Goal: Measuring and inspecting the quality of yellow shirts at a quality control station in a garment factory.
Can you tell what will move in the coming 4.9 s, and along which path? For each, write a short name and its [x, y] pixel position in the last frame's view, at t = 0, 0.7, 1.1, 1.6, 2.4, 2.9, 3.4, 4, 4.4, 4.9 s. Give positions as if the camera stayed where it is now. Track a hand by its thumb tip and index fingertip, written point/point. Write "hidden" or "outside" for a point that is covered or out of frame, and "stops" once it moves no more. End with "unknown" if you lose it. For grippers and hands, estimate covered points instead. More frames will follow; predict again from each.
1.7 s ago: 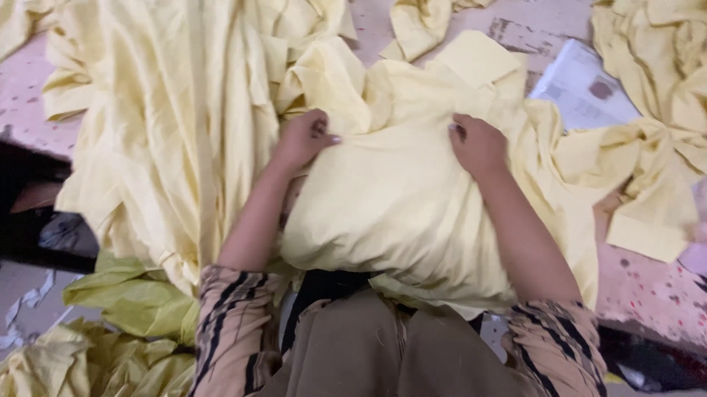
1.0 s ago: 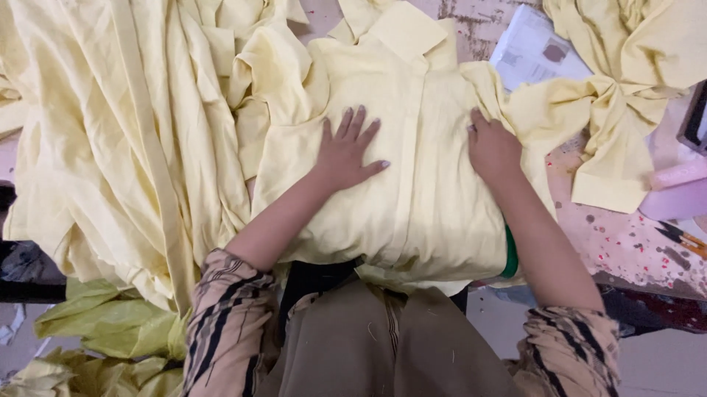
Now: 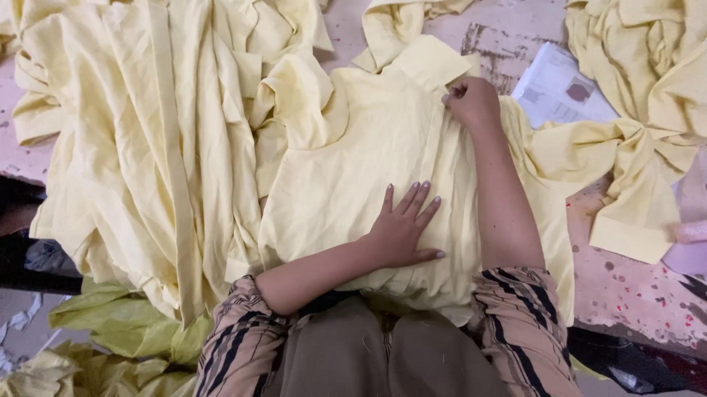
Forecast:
multicolored measuring tape: hidden hidden hidden hidden [414, 130] [384, 236] [373, 236] [371, 231] [376, 232] [461, 179]
left hand: [444, 255]/[440, 200] [443, 275]/[432, 211] [438, 288]/[428, 219] [428, 270]/[420, 226] [292, 151]/[289, 139] [285, 157]/[284, 146] [284, 154]/[287, 148] [282, 153]/[286, 148] [293, 153]/[289, 144] [287, 149]/[288, 144]
right hand: [449, 100]/[450, 99] [450, 103]/[452, 103] [457, 96]/[460, 92] [410, 132]/[418, 126] [418, 138]/[421, 135] [302, 158]/[299, 150] [305, 160]/[306, 153] [300, 153]/[297, 148] [309, 160]/[308, 141] [593, 197]/[588, 171]

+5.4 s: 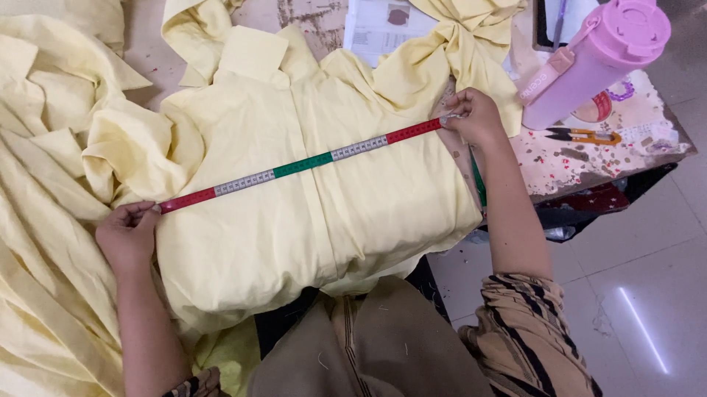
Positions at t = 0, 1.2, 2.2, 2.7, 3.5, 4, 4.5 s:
yellow collared shirt: [309, 187] [309, 187] [322, 184] [323, 179] [307, 195] [290, 188] [291, 183]
multicolored measuring tape: [342, 153] [438, 206] [472, 186] [475, 191] [428, 120] [274, 190] [351, 221]
left hand: [155, 209]/[153, 204] [305, 186]/[290, 187] [334, 182]/[319, 146] [335, 184]/[320, 147] [314, 187]/[295, 147] [149, 210]/[146, 211] [153, 212]/[144, 204]
right hand: [444, 122]/[449, 108] [414, 119]/[414, 123] [427, 123]/[440, 107] [431, 127]/[443, 119] [420, 121]/[428, 111] [277, 194]/[279, 186] [259, 176]/[266, 170]

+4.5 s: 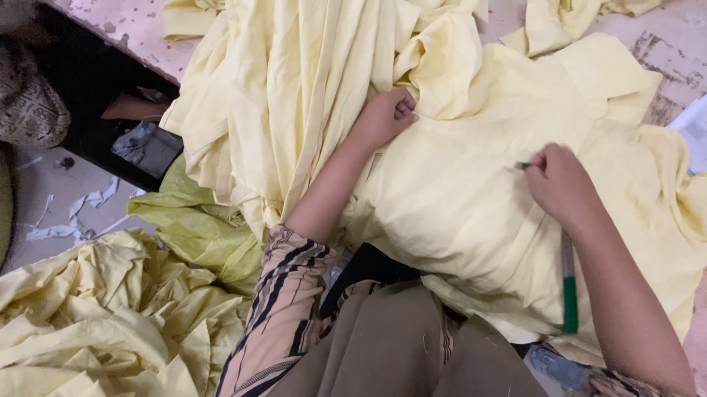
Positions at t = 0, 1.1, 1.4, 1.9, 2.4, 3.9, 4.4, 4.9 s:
yellow collared shirt: [536, 193] [540, 201] [540, 201] [540, 201] [540, 201] [540, 201] [540, 201] [500, 222]
multicolored measuring tape: [568, 270] [477, 219] [476, 224] [592, 205] [598, 212] [552, 266] [645, 332] [535, 178]
left hand: [414, 118]/[413, 107] [408, 113]/[414, 113] [414, 119]/[413, 111] [412, 120]/[411, 110] [418, 117]/[422, 110] [524, 251]/[537, 251] [491, 148]/[491, 119] [490, 197]/[513, 148]
right hand: [528, 167]/[533, 166] [436, 126]/[439, 119] [433, 127]/[444, 118] outside outside [533, 266]/[526, 263] outside [519, 189]/[514, 194]

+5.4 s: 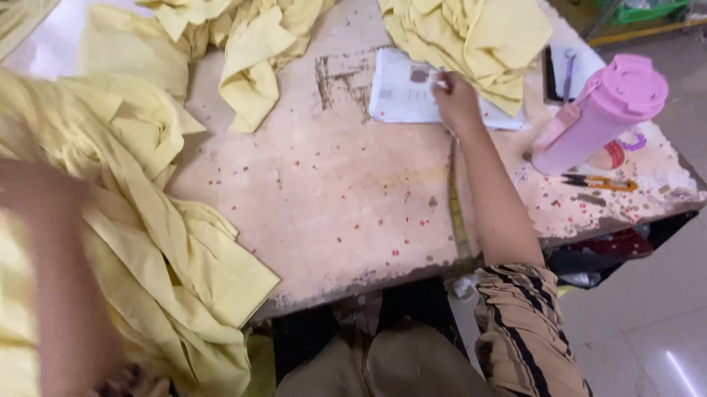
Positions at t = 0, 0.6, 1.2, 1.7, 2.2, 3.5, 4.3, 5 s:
yellow collared shirt: [470, 33] [449, 17] [292, 155] [303, 198] [293, 197] [282, 225] [369, 220] [299, 186]
multicolored measuring tape: [455, 198] [432, 207] [407, 217] [471, 220] [438, 227] [411, 282] [424, 192] [439, 88]
left hand: [107, 180]/[69, 144] [258, 194]/[248, 165] [244, 188]/[232, 149] [182, 222]/[173, 204] [251, 244]/[245, 222] [204, 192]/[185, 171] [297, 199]/[303, 193] [115, 213]/[96, 192]
right hand: [434, 85]/[438, 75] [395, 79]/[392, 78] [333, 136]/[334, 115] [439, 110]/[429, 103] [404, 127]/[394, 112] [346, 217]/[322, 210] [338, 225]/[295, 212] [441, 110]/[414, 89]

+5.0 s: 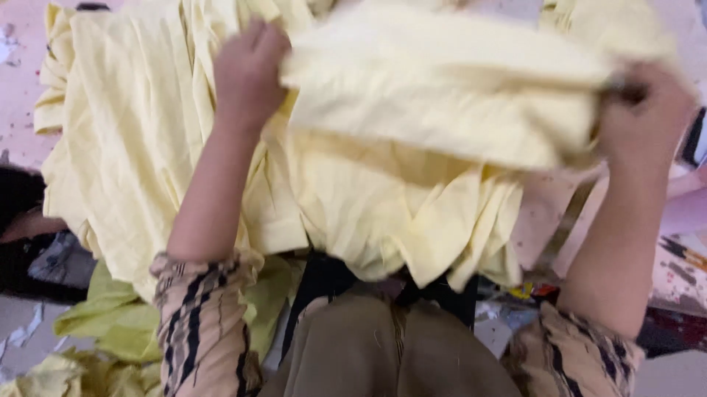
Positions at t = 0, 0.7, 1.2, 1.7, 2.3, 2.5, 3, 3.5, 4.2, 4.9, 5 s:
yellow collared shirt: [425, 132] [418, 190] [403, 227] [415, 139] [423, 184] [431, 177] [446, 178] [435, 177] [415, 178] [411, 170] [414, 171]
multicolored measuring tape: [621, 86] [581, 205] [558, 273] [562, 261] [566, 248] [523, 229] [548, 254] [575, 281] [569, 203] [564, 141] [585, 149]
left hand: [276, 87]/[279, 60] [350, 154]/[365, 134] [305, 160]/[306, 163] [242, 21]/[216, 7] [352, 155]/[338, 143] [464, 89]/[449, 72] [500, 97]/[460, 121] [409, 53]/[398, 71] [372, 111]/[376, 94] [397, 240]/[413, 222] [402, 242]/[409, 229]
right hand: [609, 109]/[592, 79] [536, 175]/[535, 165] [550, 210]/[529, 197] unknown

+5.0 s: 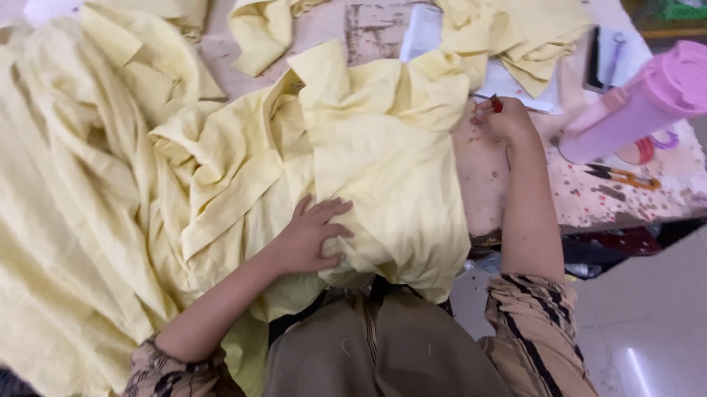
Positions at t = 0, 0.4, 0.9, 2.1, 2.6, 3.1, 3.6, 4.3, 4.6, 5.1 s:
yellow collared shirt: [337, 176] [340, 180] [346, 188] [321, 174] [332, 169] [366, 168] [366, 168] [357, 173] [368, 170] [369, 175]
multicolored measuring tape: [495, 106] [477, 114] hidden hidden hidden [368, 129] [368, 129] [373, 122] [352, 256] [405, 229]
left hand: [342, 258]/[346, 241] [350, 263]/[342, 259] [364, 275]/[366, 260] [238, 206]/[232, 229] [353, 258]/[353, 230] [232, 190]/[199, 157] [239, 162]/[222, 183] [239, 242]/[235, 248] [250, 248]/[238, 231] [249, 243]/[232, 222]
right hand: [472, 120]/[470, 114] [450, 126]/[458, 122] [428, 131]/[429, 116] [303, 26]/[318, 28] [335, 73]/[349, 40] [357, 130]/[357, 114] [357, 130]/[356, 113] [364, 129]/[364, 105] [359, 252]/[333, 237] [407, 231]/[388, 226]

